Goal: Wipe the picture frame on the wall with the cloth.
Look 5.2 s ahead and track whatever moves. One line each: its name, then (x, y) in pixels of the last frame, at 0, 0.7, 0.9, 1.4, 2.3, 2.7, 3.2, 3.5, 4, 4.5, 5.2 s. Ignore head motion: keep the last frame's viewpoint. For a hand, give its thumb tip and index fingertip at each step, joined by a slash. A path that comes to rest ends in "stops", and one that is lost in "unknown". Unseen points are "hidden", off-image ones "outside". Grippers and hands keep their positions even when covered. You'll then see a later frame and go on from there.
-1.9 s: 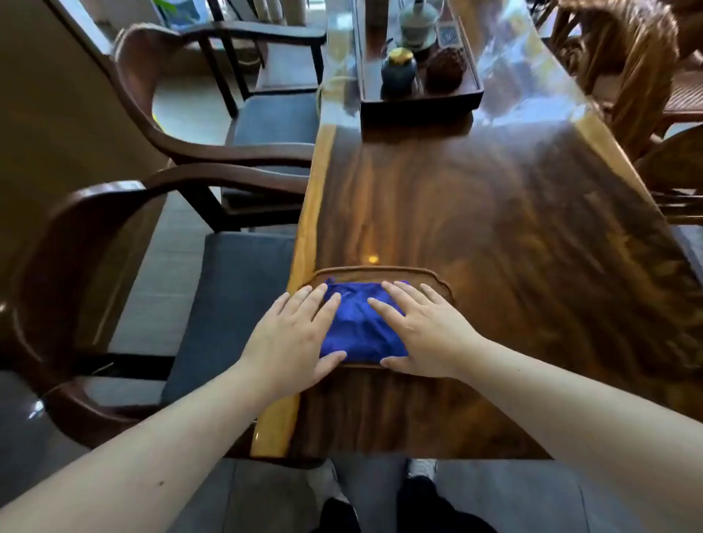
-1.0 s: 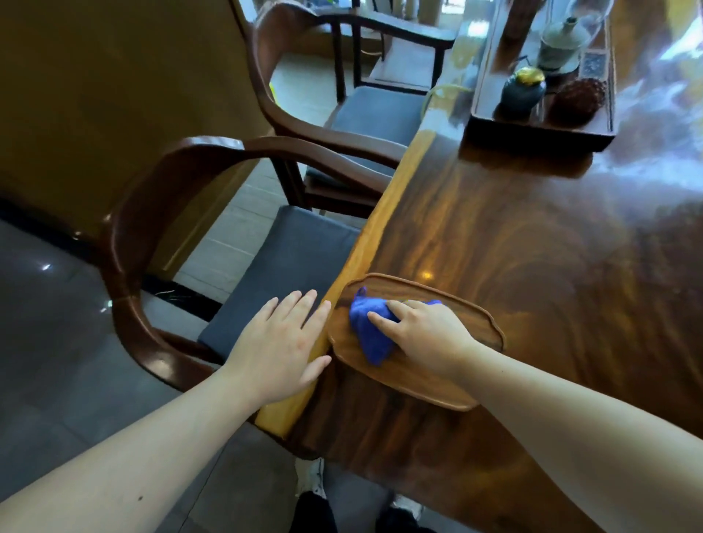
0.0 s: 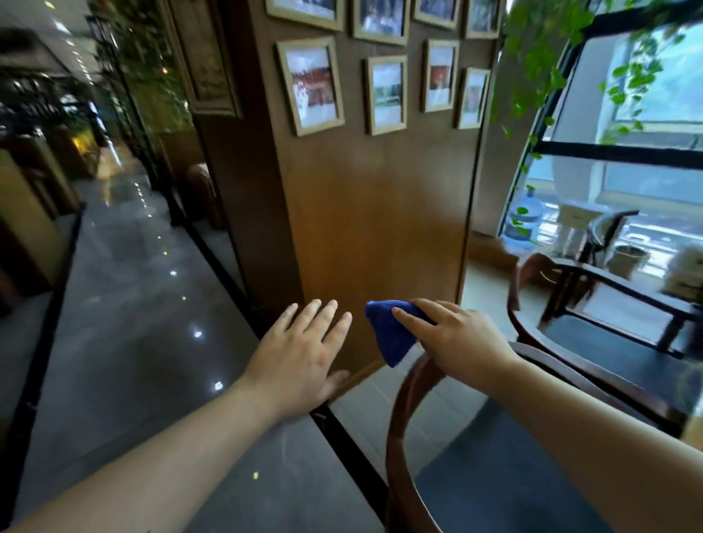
blue cloth: (398, 327) (332, 175) (320, 151) (313, 92) outside outside outside outside outside (326, 6) (295, 68)
left hand: (349, 371)/(345, 312) (289, 191)/(288, 154) (281, 158)/(280, 119) (282, 104)/(279, 70) (288, 7)/outside (287, 8)/outside (287, 9)/outside (287, 7)/outside (287, 8)/outside (292, 60)/(275, 13) (295, 85)/(278, 43)
right hand: (430, 348)/(399, 308) (356, 188)/(335, 160) (340, 160)/(323, 136) (327, 101)/(316, 78) outside outside outside outside (296, 3)/outside (331, 21)/outside (298, 79)/(294, 63)

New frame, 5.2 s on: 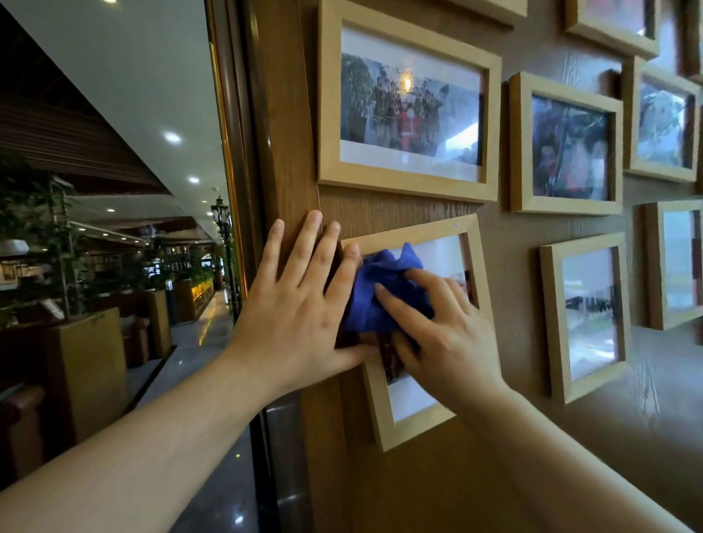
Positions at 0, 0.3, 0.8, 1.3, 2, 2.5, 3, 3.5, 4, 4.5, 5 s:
blue cloth: (384, 291) (432, 274) (450, 297) (420, 347) (557, 350) (666, 316) (621, 296) (576, 282) (597, 270) (594, 284) (589, 339)
left hand: (382, 341)/(346, 243) (377, 342)/(345, 241) (378, 342)/(344, 239) (377, 342)/(343, 239) (420, 355)/(400, 269) (564, 339)/(539, 259) (554, 336)/(544, 261) (586, 317)/(549, 242) (578, 320)/(539, 246) stops
right hand: (392, 319)/(383, 283) (439, 302)/(434, 266) (451, 328)/(450, 291) (427, 380)/(424, 342) (566, 386)/(559, 335) (685, 352)/(675, 303) (637, 321)/(628, 285) (581, 304)/(579, 274) (605, 291)/(603, 265) (601, 306)/(599, 278) (606, 358)/(591, 335)

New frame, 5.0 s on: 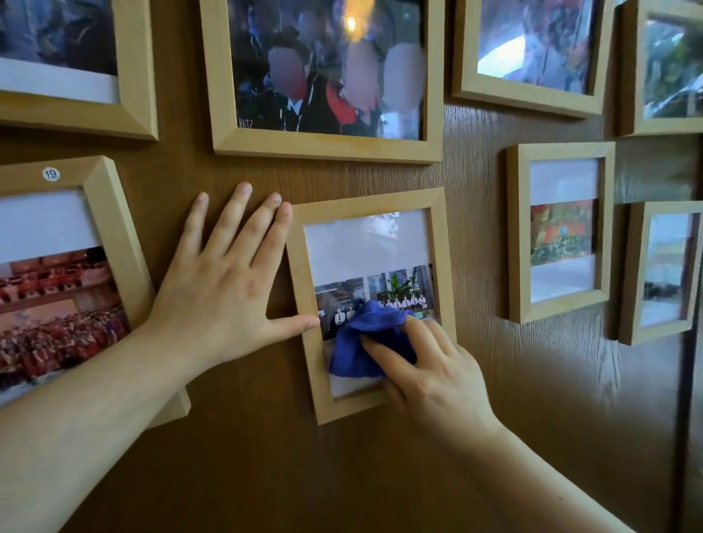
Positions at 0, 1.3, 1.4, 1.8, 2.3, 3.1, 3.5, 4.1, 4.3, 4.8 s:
blue cloth: (371, 340) (376, 72) (360, 27) outside (292, 21) (270, 98) (394, 103) (417, 123) (418, 122) (405, 135)
left hand: (320, 317)/(279, 207) (279, 129)/outside (274, 107)/outside (260, 133)/outside (258, 136)/outside (258, 143)/(201, 7) (256, 147)/(196, 9) (240, 160)/(205, 6) (249, 164)/(212, 14) (337, 221)/(313, 101)
right hand: (388, 366)/(374, 333) (394, 93)/(380, 56) (377, 58)/(367, 14) (280, 41)/outside (310, 66)/(300, 19) (302, 130)/(284, 109) (410, 140)/(395, 115) (440, 156)/(428, 134) (449, 150)/(432, 126) (444, 156)/(420, 129)

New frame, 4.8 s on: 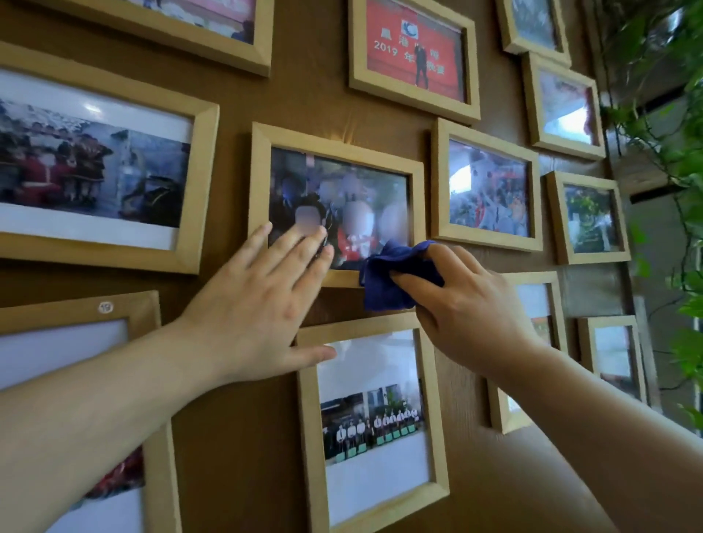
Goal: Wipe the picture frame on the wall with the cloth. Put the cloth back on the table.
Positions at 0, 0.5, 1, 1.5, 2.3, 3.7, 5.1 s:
blue cloth: (398, 276) (398, 334) outside hidden hidden hidden hidden
left hand: (342, 350)/(326, 250) (302, 416)/(303, 288) unknown
right hand: (430, 295)/(410, 273) (436, 375)/(396, 334) unknown

